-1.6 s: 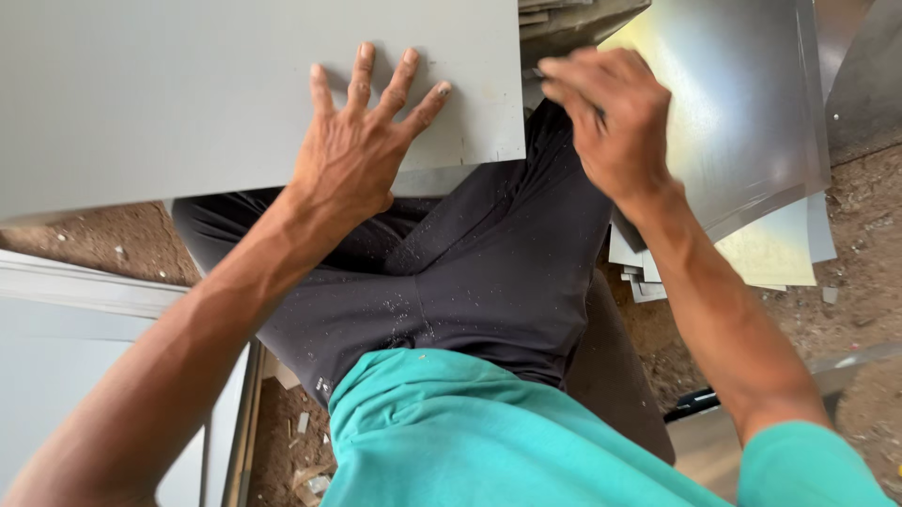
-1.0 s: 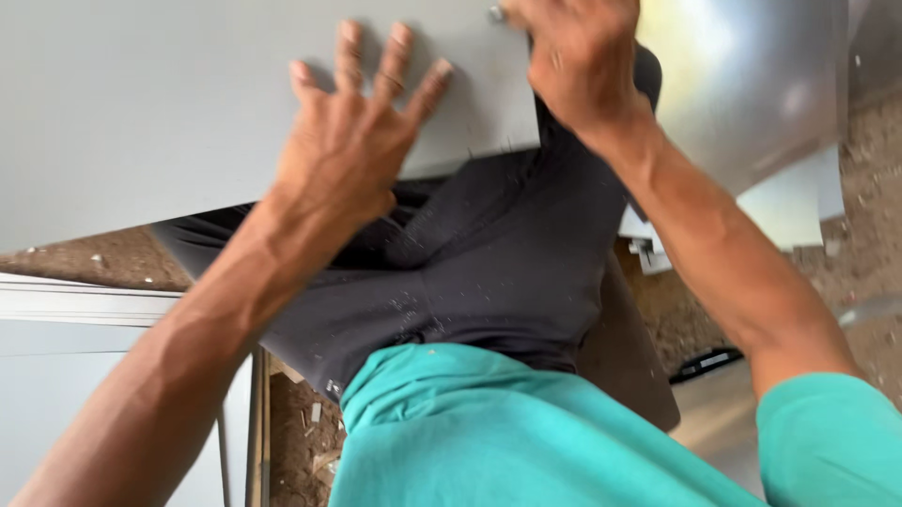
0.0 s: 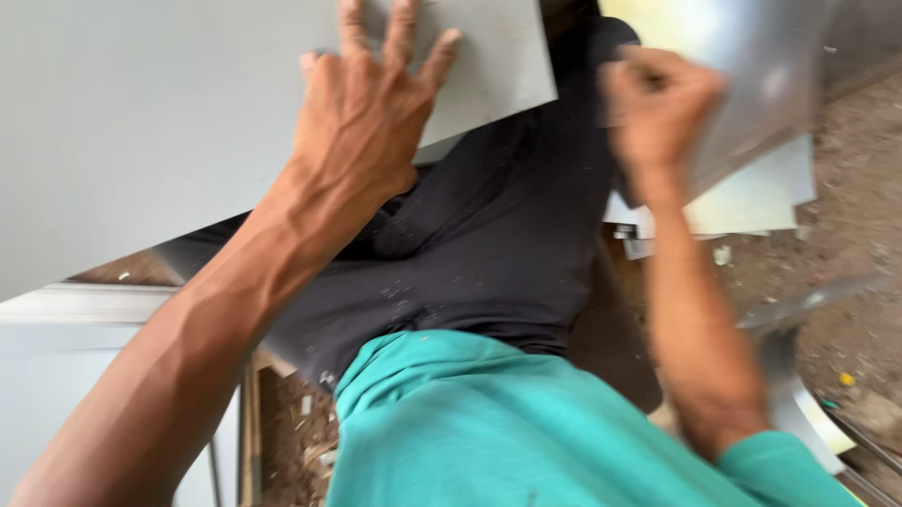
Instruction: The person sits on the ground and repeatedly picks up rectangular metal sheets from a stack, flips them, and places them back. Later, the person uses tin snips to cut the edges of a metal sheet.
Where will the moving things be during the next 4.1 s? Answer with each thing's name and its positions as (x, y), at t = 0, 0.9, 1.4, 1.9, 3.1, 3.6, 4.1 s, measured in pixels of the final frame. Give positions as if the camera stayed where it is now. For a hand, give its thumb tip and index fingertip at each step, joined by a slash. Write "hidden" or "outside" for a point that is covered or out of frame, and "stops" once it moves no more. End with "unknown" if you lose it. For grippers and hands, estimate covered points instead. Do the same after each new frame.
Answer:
matte grey metal sheet: (197, 99) (196, 94) (218, 88) (202, 88) (149, 95) (166, 109) (156, 146)
small dark metal marking gauge: (631, 77) (597, 128) hidden hidden hidden hidden hidden
left hand: (384, 143)/(452, 27) (327, 144)/(415, 55) (371, 124)/(418, 59) (366, 143)/(418, 64) (268, 189)/(301, 115) (274, 196)/(300, 117) (268, 211)/(300, 131)
right hand: (602, 56)/(602, 49) (591, 100)/(593, 88) (512, 32)/(497, 24) (488, 57)/(465, 50) (385, 160)/(351, 169) (381, 133)/(363, 141) (393, 160)/(390, 146)

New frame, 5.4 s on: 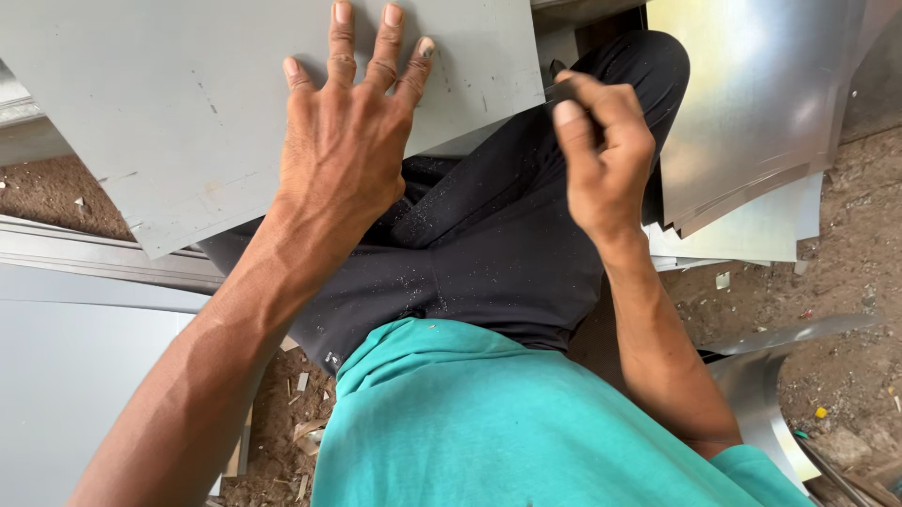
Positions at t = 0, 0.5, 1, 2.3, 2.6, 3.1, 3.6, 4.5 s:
matte grey metal sheet: (254, 77) (253, 80) (191, 83) (221, 108) (244, 104) (241, 105) stops
small dark metal marking gauge: (568, 101) (579, 105) hidden hidden (557, 147) (587, 109) (562, 134) hidden
left hand: (374, 139)/(427, 49) (356, 160)/(423, 57) (330, 151)/(373, 80) (349, 167)/(415, 74) (377, 143)/(446, 39) (370, 149)/(443, 43) (371, 139)/(444, 45) (370, 121)/(434, 55)
right hand: (569, 121)/(565, 97) (562, 94)/(566, 94) (487, 24)/(466, 21) (501, 145)/(496, 136) (553, 160)/(553, 164) (592, 94)/(587, 97) (547, 135)/(553, 117) (507, 114)/(498, 110)

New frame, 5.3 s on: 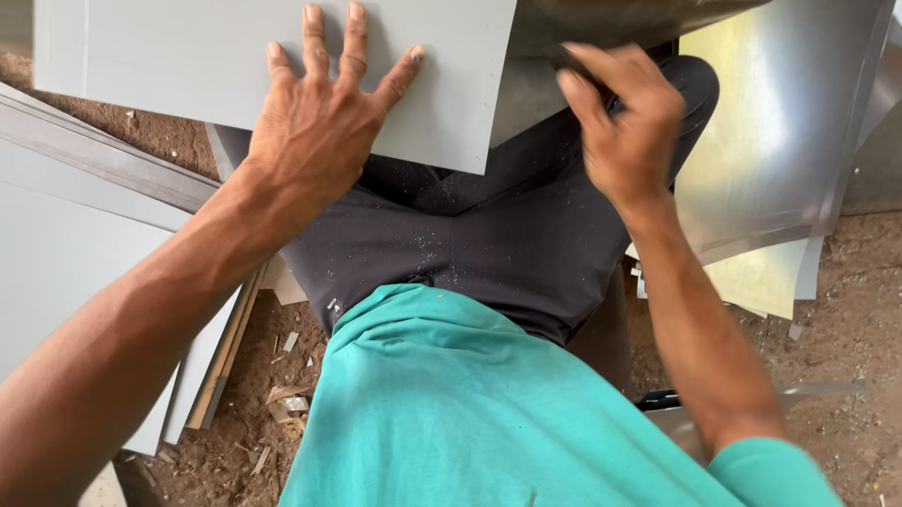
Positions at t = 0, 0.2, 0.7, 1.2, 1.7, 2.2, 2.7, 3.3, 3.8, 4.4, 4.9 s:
matte grey metal sheet: (261, 49) (254, 59) (338, 49) (315, 45) (322, 31) (340, 33) (328, 40) (272, 10) (277, 6) outside outside
small dark metal marking gauge: (581, 73) (578, 70) (573, 64) (567, 57) (580, 72) (638, 89) (587, 107) (568, 67) (560, 171) (553, 265) (553, 265)
left hand: (349, 116)/(412, 50) (349, 110)/(411, 52) (419, 121)/(483, 17) (403, 94)/(485, 18) (413, 108)/(485, 15) (411, 88)/(484, 14) (419, 104)/(489, 16) (325, 88)/(416, 30) (360, 95)/(415, 25) (425, 73)/(429, 88) outside
right hand: (574, 78)/(578, 51) (519, 10)/(510, 9) (519, 194)/(517, 195) (547, 40)/(549, 25) (543, 81)/(553, 74) (649, 95)/(632, 81) (576, 107)/(584, 88) (565, 81)/(568, 60) (488, 223)/(469, 216) (555, 93)/(558, 81) (477, 35)/outside

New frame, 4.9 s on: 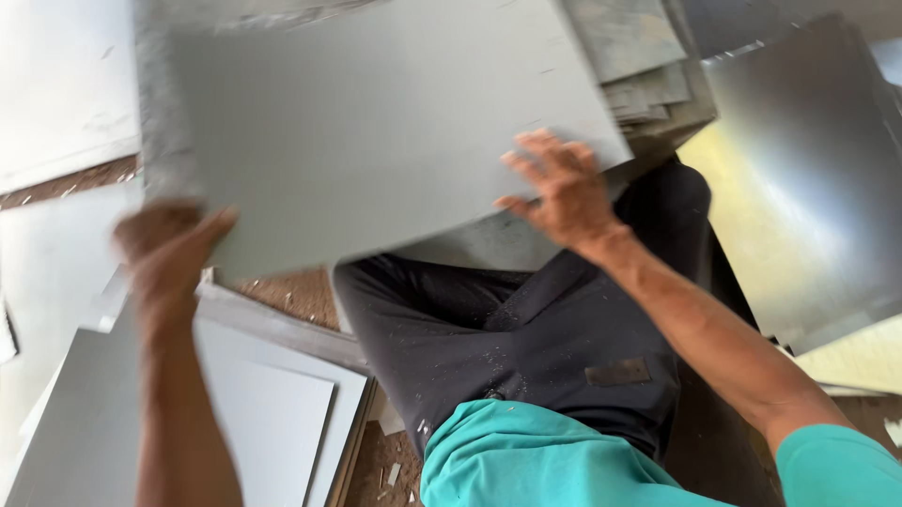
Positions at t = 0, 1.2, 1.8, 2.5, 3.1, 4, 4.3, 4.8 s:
matte grey metal sheet: (388, 127) (440, 122) hidden hidden hidden hidden hidden hidden
matte grey metal sheet: (183, 430) (148, 459) (437, 135) (474, 84) (491, 104) stops
matte grey metal sheet: (338, 408) (338, 408) (338, 408) (338, 408) (187, 451) (185, 461) (185, 461) (207, 489)
left hand: (213, 208)/(187, 190) (277, 487)/(279, 489) (337, 247)/(337, 250) (348, 201)/(331, 143) (338, 458)/(355, 452) (305, 502)/(321, 505) (300, 505)/outside outside/(344, 500)
right hand: (499, 205)/(511, 157) (262, 420)/(268, 402) (410, 317)/(411, 336) (501, 148)/(508, 97) (325, 438)/(332, 384) (350, 395)/(363, 352) (342, 406)/(363, 354) (320, 410)/(332, 410)

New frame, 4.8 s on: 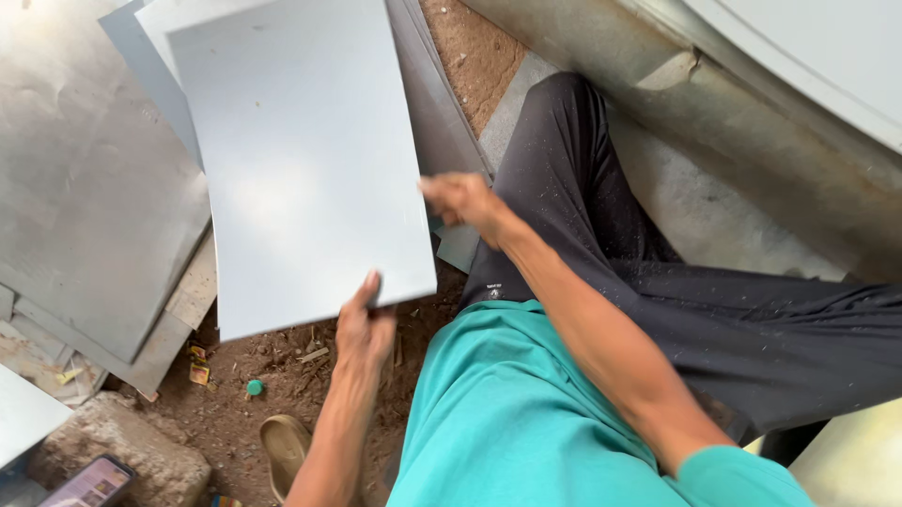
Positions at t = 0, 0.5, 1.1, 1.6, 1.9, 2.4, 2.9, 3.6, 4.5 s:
matte grey metal sheet: (303, 169) (491, 66) outside outside (837, 16) (837, 16) (837, 16) (837, 16) hidden
bunch of shiny metal sheets: hidden (328, 114) (328, 114) (328, 114) (328, 114) (311, 127) (298, 135) (660, 31) (827, 59)
left hand: (373, 275)/(370, 268) (409, 295)/(411, 262) (714, 102)/(710, 61) (729, 19)/(735, 5) (434, 214)/(436, 207) (407, 209)/(427, 220) (354, 253)/(368, 252) (498, 212)/(497, 208) unknown
right hand: (422, 192)/(423, 198) (571, 146)/(566, 141) outside/(866, 259) outside/(896, 120) (447, 188)/(470, 145) (437, 192)/(480, 142) (421, 182)/(434, 173) (783, 191)/(787, 193) (747, 129)/(730, 144)

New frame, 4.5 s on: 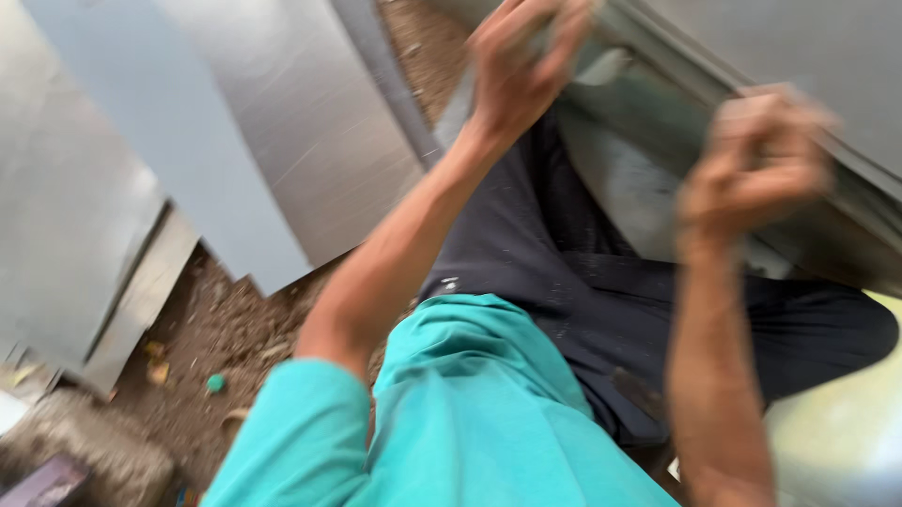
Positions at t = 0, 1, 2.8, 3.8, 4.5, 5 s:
blue-grey and shiny metal sheets held together: (233, 134) (235, 128) (820, 52) (820, 52) (820, 52) hidden
bunch of shiny metal sheets: hidden (370, 89) (370, 89) (257, 96) (397, 3) (867, 80)
right hand: (682, 125)/(670, 139) (374, 196)/(380, 179) (672, 97)/(678, 87) (390, 177)/(409, 159) (516, 151)/(524, 156) (690, 193)/(668, 209)

